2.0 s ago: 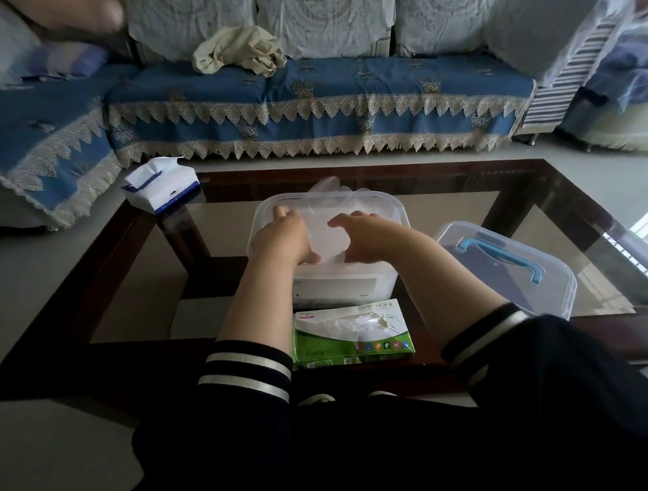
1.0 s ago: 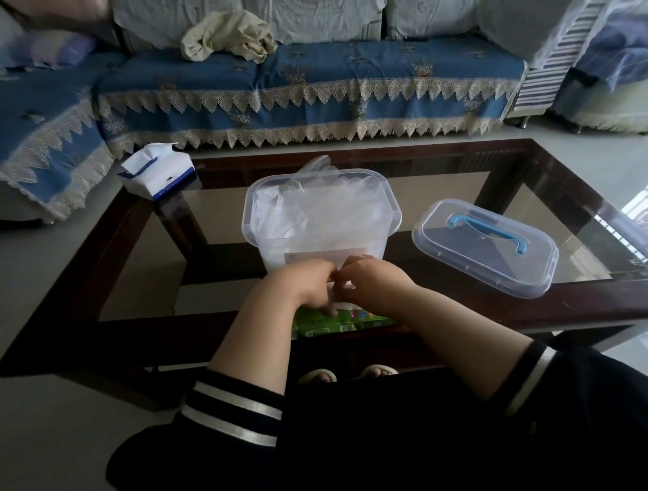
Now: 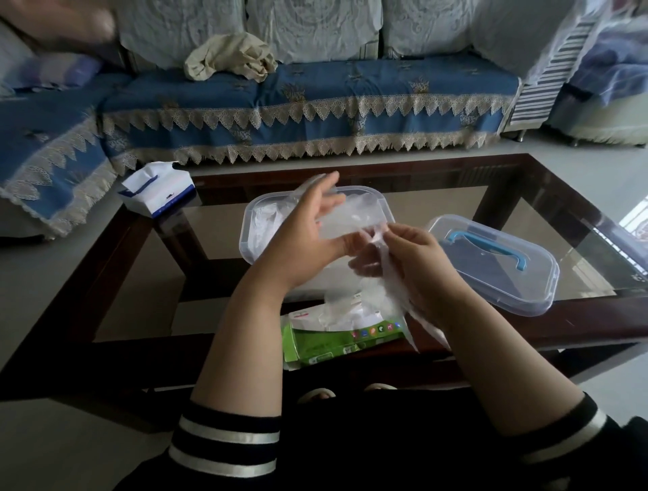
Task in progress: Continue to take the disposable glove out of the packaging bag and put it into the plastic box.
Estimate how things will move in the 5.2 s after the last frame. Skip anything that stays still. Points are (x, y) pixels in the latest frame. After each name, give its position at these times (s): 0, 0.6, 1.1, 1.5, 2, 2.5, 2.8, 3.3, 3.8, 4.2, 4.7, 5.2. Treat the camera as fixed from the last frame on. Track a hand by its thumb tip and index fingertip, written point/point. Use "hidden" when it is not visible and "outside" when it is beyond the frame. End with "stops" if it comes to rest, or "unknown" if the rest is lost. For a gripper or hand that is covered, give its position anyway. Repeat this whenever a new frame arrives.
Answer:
clear disposable glove: (367, 268) (352, 277) (352, 237) (334, 221) (325, 231) (325, 231) (325, 231) (325, 231) hidden hidden hidden hidden
clear disposable glove: hidden hidden hidden hidden hidden hidden (341, 317) (358, 292) (365, 208) (346, 212) (321, 220) (319, 218)
left hand: (370, 237)/(347, 180) (361, 226)/(336, 225) (307, 198)/(336, 194) (300, 218)/(283, 199) (298, 218)/(286, 217) (332, 330)/(324, 300) (336, 340)/(337, 296) (337, 340)/(336, 305) (278, 156)/(287, 160) (311, 166)/(314, 155) (277, 205)/(274, 186) (308, 215)/(299, 236)
right hand: (375, 231)/(354, 244) (374, 242)/(369, 244) (371, 218)/(375, 184) (390, 200)/(391, 183) (336, 307)/(337, 297) (333, 318)/(331, 311) (339, 310)/(340, 312) (356, 248)/(354, 251) (408, 205)/(408, 189) (354, 205)/(368, 169) (331, 228)/(328, 202) (337, 218)/(338, 192)

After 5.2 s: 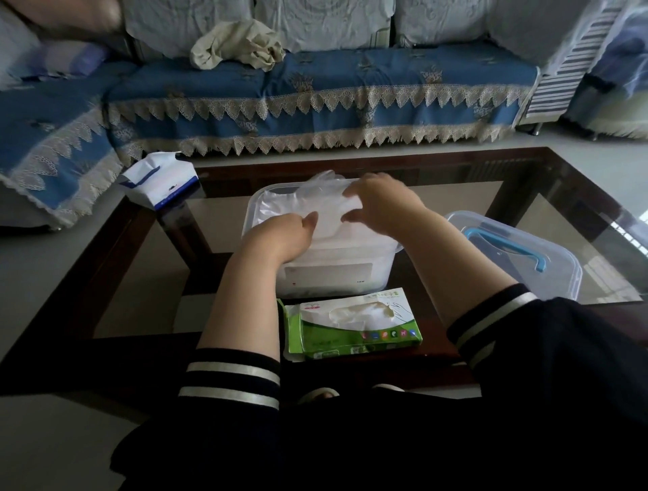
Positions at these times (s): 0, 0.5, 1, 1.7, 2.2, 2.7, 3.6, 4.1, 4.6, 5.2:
green and white glove package: (353, 324) (353, 324) (353, 324) (353, 324) (353, 324) (353, 324) (364, 331) (365, 329) (357, 324) (357, 324)
clear disposable glove: (326, 213) (340, 216) (328, 201) (331, 219) (345, 226) (345, 226) (345, 226) (345, 226) hidden hidden
clear disposable glove: hidden hidden hidden hidden hidden hidden (361, 316) (375, 308) (427, 173) (368, 187)
left hand: (314, 210)/(305, 231) (313, 223)/(311, 232) (319, 228)/(313, 212) (296, 226)/(296, 220) (330, 226)/(322, 234) (359, 258)/(347, 259) (354, 332)/(349, 300) (352, 336)/(348, 307) (324, 142)/(318, 134) (365, 161)/(355, 138)
right hand: (345, 213)/(346, 185) (382, 218)/(378, 217) (322, 222)/(334, 193) (348, 208)/(356, 213) (341, 313)/(341, 305) (337, 316)/(344, 318) (355, 304)/(360, 308) (377, 273)/(377, 280) (429, 181)/(431, 174) (410, 167)/(408, 163)

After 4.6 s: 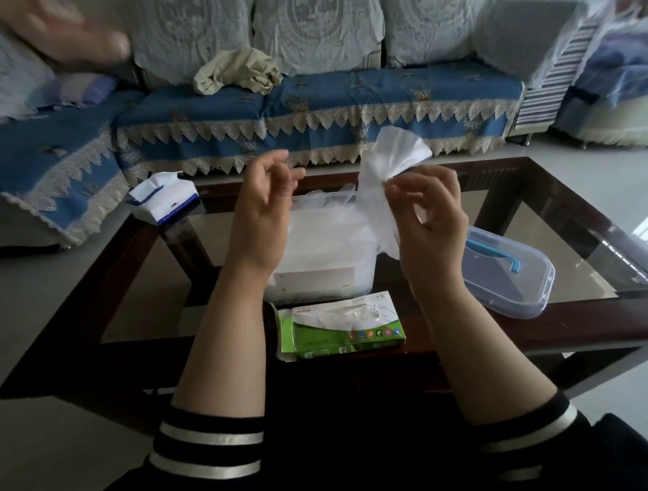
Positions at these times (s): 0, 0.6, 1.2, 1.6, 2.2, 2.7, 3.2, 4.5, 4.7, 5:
clear disposable glove: (385, 182) (341, 196) (345, 208) (319, 183) (299, 233) (312, 223) (312, 223) hidden hidden hidden
clear disposable glove: hidden hidden hidden hidden hidden hidden (337, 310) (333, 231) (341, 223) (332, 204)
left hand: (289, 159)/(292, 152) (336, 174)/(328, 154) (312, 194)/(312, 153) (279, 196)/(290, 161) (263, 252)/(267, 238) (258, 246)/(266, 232) (334, 318)/(330, 288) (314, 198)/(305, 177) (312, 198)/(323, 180) (303, 185)/(333, 160)
right hand: (386, 189)/(386, 182) (375, 178)/(375, 174) (358, 172)/(356, 149) (320, 161)/(334, 140) (313, 256)/(315, 223) (353, 176)/(352, 186) (334, 320)/(332, 305) (359, 208)/(353, 190) (358, 184)/(358, 173) (338, 181)/(345, 156)

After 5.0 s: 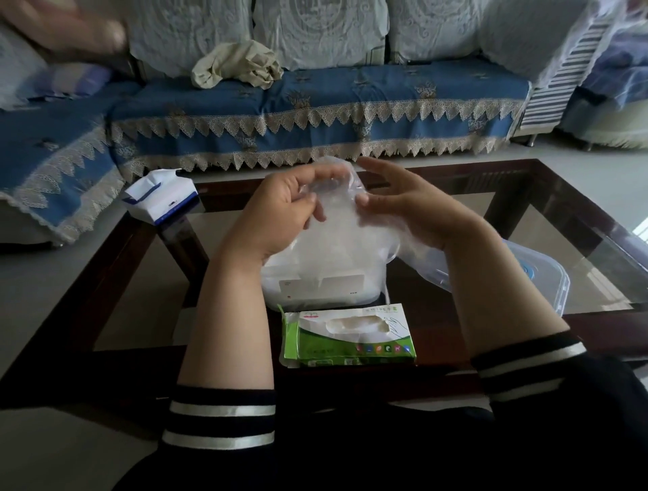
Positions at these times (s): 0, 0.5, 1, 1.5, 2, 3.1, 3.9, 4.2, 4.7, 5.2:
clear disposable glove: (344, 218) (329, 223) (328, 227) (326, 229) (326, 229) (326, 229) (326, 229) (326, 229) (326, 229) hidden
clear disposable glove: hidden hidden hidden hidden hidden hidden (348, 326) (355, 327) (355, 277) (363, 238)
left hand: (313, 197)/(348, 171) (276, 212)/(279, 179) (285, 226)/(289, 224) (349, 298)/(355, 292) (340, 347)/(336, 307) (340, 349)/(345, 304) (340, 347)/(349, 308) (339, 344)/(347, 317) (340, 347)/(341, 303) (307, 186)/(317, 180)
right hand: (353, 195)/(358, 164) (379, 180)/(377, 162) (367, 217)/(364, 214) (344, 332)/(338, 323) (357, 324)/(354, 320) (356, 314)/(354, 313) (352, 311)/(350, 311) (350, 311)/(349, 313) (389, 247)/(386, 249) (407, 222)/(405, 212)

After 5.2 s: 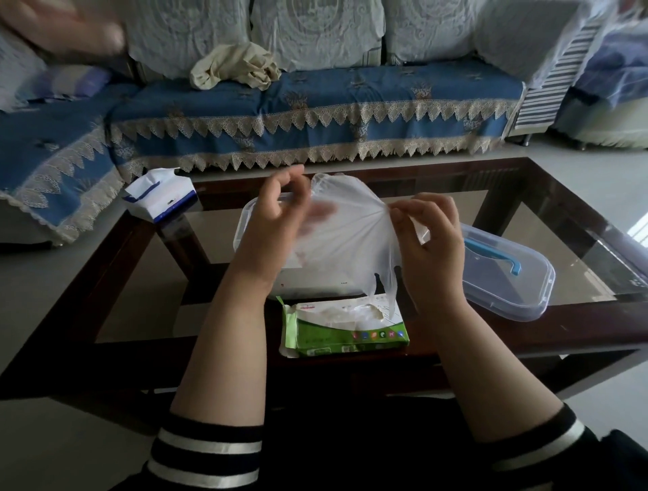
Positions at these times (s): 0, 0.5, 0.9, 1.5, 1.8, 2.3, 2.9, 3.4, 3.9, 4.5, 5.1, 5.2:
green and white glove package: (345, 326) (345, 326) (345, 326) (345, 326) (345, 326) (342, 334) (349, 328) (351, 326) (348, 330) (353, 336) (351, 332) (349, 332)
clear disposable glove: (349, 228) (312, 199) (302, 226) (312, 222) (312, 222) (312, 222) (312, 222) (312, 222) (312, 222) (312, 222) hidden hidden
clear disposable glove: hidden hidden hidden hidden hidden (343, 314) (351, 299) (355, 287) (365, 282) (362, 289) (341, 257) (337, 240)
left hand: (296, 179)/(307, 174) (276, 174)/(289, 161) (282, 242)/(273, 214) (264, 229)/(273, 217) (338, 275)/(333, 272) (342, 336)/(342, 305) (340, 327)/(334, 289) (338, 329)/(337, 292) (373, 284)/(362, 257) (383, 243)/(366, 253) (342, 184)/(345, 196) (326, 149)/(337, 159)
right hand: (393, 214)/(391, 205) (318, 176)/(325, 142) (313, 253)/(312, 211) (341, 193)/(342, 195) (329, 313)/(335, 298) (330, 302)/(334, 300) (340, 262)/(353, 264) (351, 253)/(351, 265) (377, 243)/(372, 246) (355, 347)/(361, 288) (365, 345)/(366, 284) (363, 344)/(365, 283)

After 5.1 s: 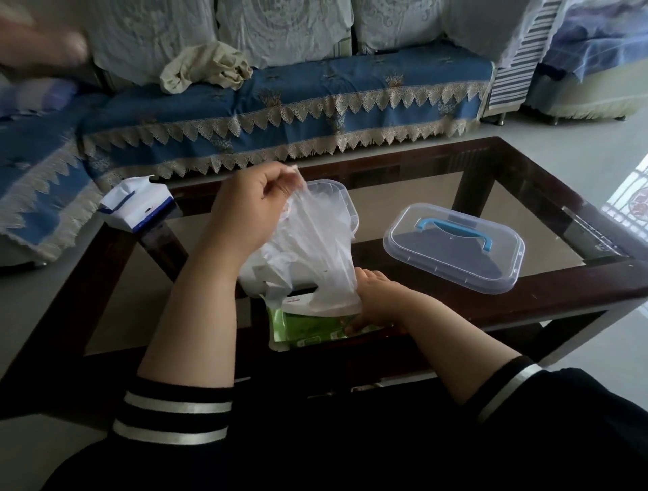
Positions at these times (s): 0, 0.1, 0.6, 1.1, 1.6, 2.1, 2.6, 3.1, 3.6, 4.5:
clear disposable glove: (309, 248) (301, 231) (297, 237) (306, 251) (341, 268) (344, 250) (298, 168) (290, 209) (291, 209) (296, 209)
left hand: (301, 176)/(307, 188) (281, 143)/(294, 152) (249, 173)/(253, 155) (259, 180)/(244, 170) (354, 245)/(344, 256) (361, 210)/(358, 210) (251, 131)/(251, 119) (240, 207)/(232, 191) (244, 208)/(230, 206) (337, 260)/(325, 260)
right hand: (345, 331)/(344, 272) (344, 331)/(343, 272) (343, 330)/(341, 272) (341, 327)/(341, 271) (337, 328)/(343, 272) (341, 328)/(351, 270) (344, 331)/(344, 264) (346, 332)/(342, 273) (331, 318)/(338, 272) (329, 302)/(327, 290)

